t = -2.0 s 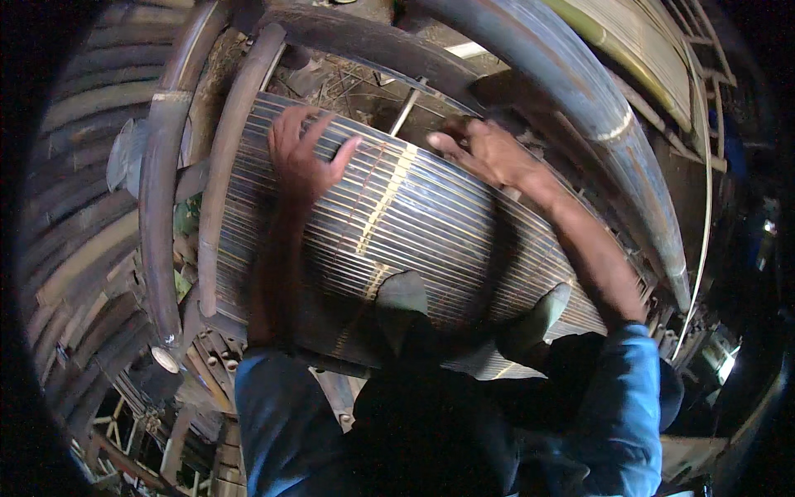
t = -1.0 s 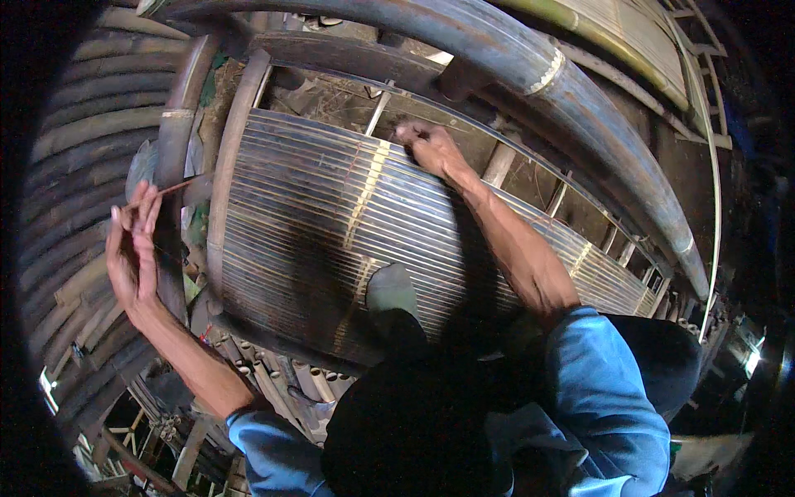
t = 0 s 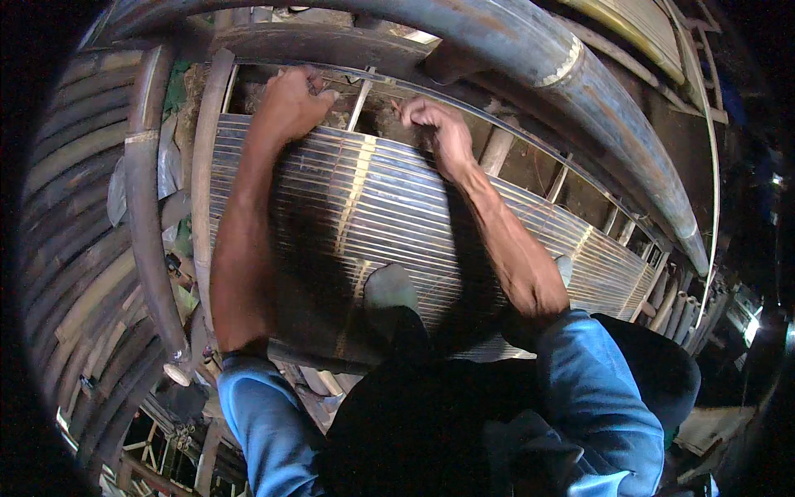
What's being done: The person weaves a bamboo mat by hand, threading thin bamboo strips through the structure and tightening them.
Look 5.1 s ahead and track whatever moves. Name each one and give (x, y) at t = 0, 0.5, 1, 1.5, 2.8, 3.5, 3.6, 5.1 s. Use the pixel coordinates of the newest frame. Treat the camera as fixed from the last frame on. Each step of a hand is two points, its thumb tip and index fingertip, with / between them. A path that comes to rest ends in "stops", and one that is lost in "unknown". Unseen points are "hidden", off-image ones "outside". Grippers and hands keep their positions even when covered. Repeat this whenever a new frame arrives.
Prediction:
thin orange binding string: (360, 96) (361, 126) (331, 210) (308, 266) (531, 131) (484, 148) (486, 158) (338, 149)
left hand: (325, 87)/(311, 76) (325, 122)/(320, 108) (283, 307)/(279, 308) (232, 378)/(226, 376) (309, 106)/(276, 92) (362, 117)/(378, 87) (370, 124)/(383, 93) (331, 181)/(308, 174)
right hand: (413, 104)/(402, 121) (408, 126)/(394, 133) (423, 115)/(411, 126) (391, 125)/(381, 143) (728, 180)/(716, 133) (631, 228)/(619, 210) (645, 248)/(635, 235) (363, 115)/(350, 110)

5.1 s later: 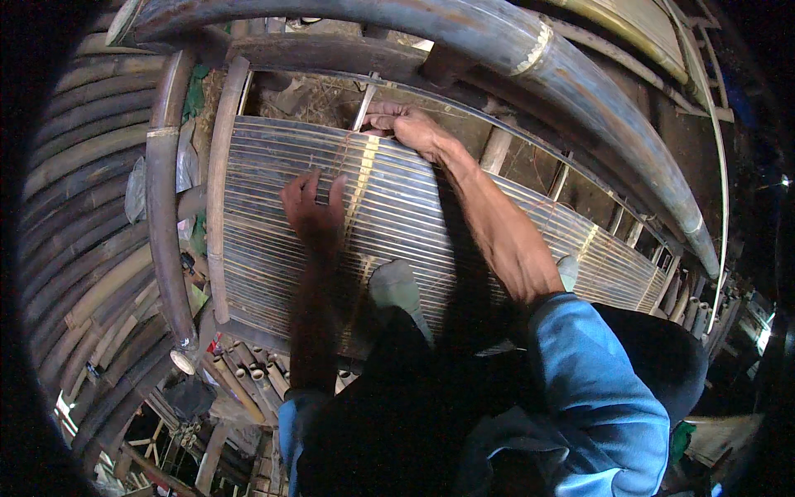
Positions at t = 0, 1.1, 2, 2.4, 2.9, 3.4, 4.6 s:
long thin bamboo slat: (499, 123) (499, 123) (465, 135) (463, 135) (474, 165) (486, 165) (488, 167)
thin orange binding string: (345, 149) (306, 154) hidden hidden hidden hidden (159, 222)
left hand: (339, 179)/(317, 171) (210, 175)/(225, 201) (258, 150)/(236, 138) (341, 82)/(320, 75) (346, 131)/(331, 118) (339, 134)/(315, 112) (73, 270)/(70, 249)
right hand: (370, 118)/(357, 114) (393, 116)/(390, 114) (437, 129)/(453, 133) (439, 133)/(453, 134) (450, 166)/(462, 170) (430, 147)/(442, 142) (397, 121)/(397, 123)

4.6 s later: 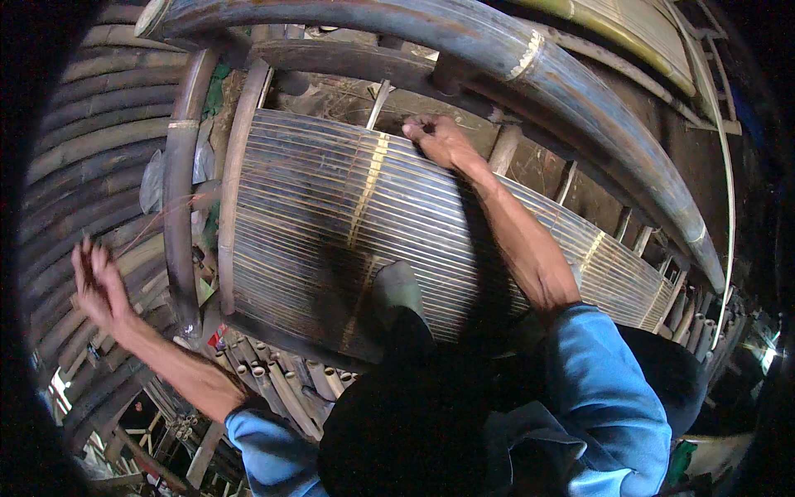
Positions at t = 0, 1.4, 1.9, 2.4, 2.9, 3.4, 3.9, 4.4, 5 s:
thin orange binding string: (174, 209) (291, 195) (299, 229) (342, 136) (367, 135) (337, 144) hidden hidden hidden
thin orange binding string: hidden hidden hidden hidden hidden hidden hidden (549, 218) (432, 262)
left hand: (86, 245)/(85, 225) (206, 265)/(209, 282) (221, 331)/(213, 329) (337, 143)/(332, 141) (422, 136)/(418, 142) (272, 139)/(278, 151) (275, 147)/(275, 164) (526, 218)/(521, 202) (285, 297)/(289, 301)
right hand: (406, 127)/(407, 130) (411, 116)/(413, 116) (397, 140)/(400, 140) (399, 142)/(401, 145) (402, 150)/(408, 146) (403, 140)/(408, 140) (615, 231)/(616, 228) (594, 222)/(592, 217) (574, 218)/(570, 210)

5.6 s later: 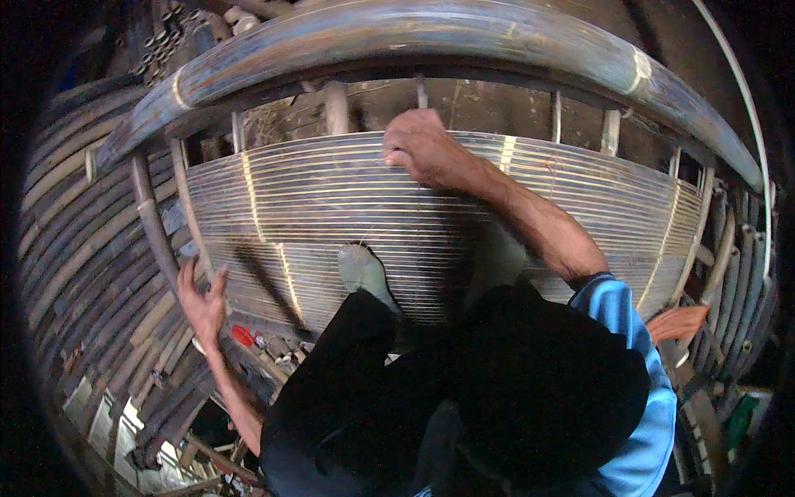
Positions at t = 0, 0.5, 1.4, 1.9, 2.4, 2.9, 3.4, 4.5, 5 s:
thin orange binding string: (298, 205) (385, 123) (426, 135) (386, 157) (315, 171) (298, 255) (414, 163) (417, 145) (418, 152)
left hand: (225, 270)/(204, 257) (251, 169)/(254, 172) (426, 142)/(425, 124) (348, 189)/(342, 192) (253, 203)/(236, 213) (154, 362)/(138, 362) (409, 195)/(393, 167) (399, 145)/(390, 139) (394, 167)/(395, 173)
right hand: (388, 161)/(389, 155) (486, 138)/(484, 122) (438, 136)/(436, 133) (419, 156)/(419, 157) (431, 135)/(430, 140) (441, 122)/(440, 128) (410, 178)/(408, 177) (441, 126)/(450, 134) (441, 128)/(438, 123)

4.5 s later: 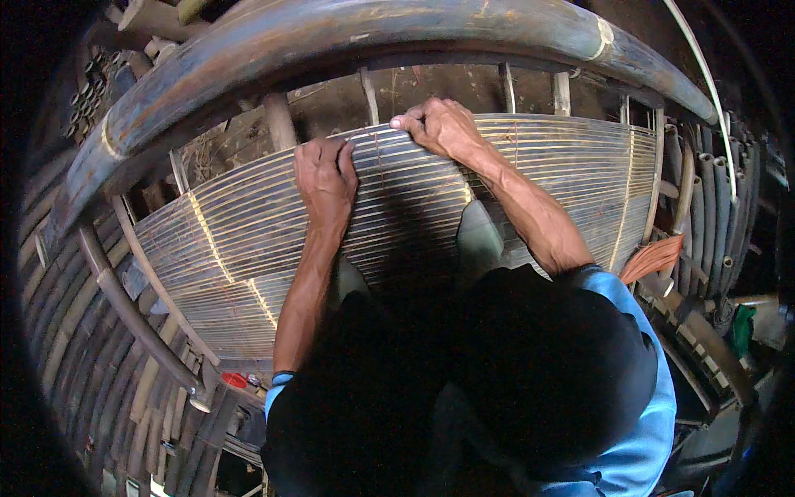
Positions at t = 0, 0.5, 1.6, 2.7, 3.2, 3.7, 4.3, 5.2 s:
thin orange binding string: (370, 143) (374, 150) (360, 153) (345, 206) (379, 156) stops
thin orange binding string: hidden hidden (511, 135) hidden hidden (483, 182) (472, 103) (548, 129)
left hand: (353, 148)/(343, 143) (354, 171)/(356, 178) (292, 214)/(306, 249) (278, 221)/(293, 255) (243, 179)/(227, 185) (482, 185)/(473, 138) (293, 164)/(285, 174) (495, 100)/(490, 75)
right hand: (394, 119)/(402, 125) (393, 120)/(388, 116) (394, 129)/(407, 125) (351, 207)/(349, 192) (517, 140)/(503, 127) (487, 172)/(492, 156) (557, 109)/(552, 97) (618, 172)/(612, 172)

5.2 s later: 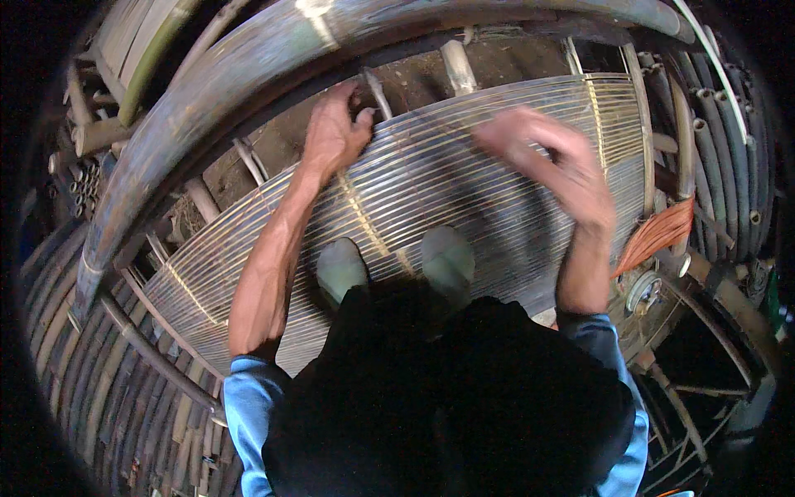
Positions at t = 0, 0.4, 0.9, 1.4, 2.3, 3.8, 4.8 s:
thin orange binding string: (422, 124) (487, 232) (337, 252) (352, 254) (322, 290) hidden (285, 72)
left hand: (368, 112)/(360, 86) (412, 192)/(410, 186) (324, 277)/(333, 275) (343, 269)/(355, 280) (299, 308)/(305, 327) (167, 103)/(158, 89) (137, 83)/(149, 94)
right hand: (508, 154)/(508, 155) (768, 303)/(766, 270) (364, 182)/(357, 154) (373, 85)/(391, 102) (362, 247)/(384, 226) (584, 191)/(569, 203) (560, 161)/(545, 132)

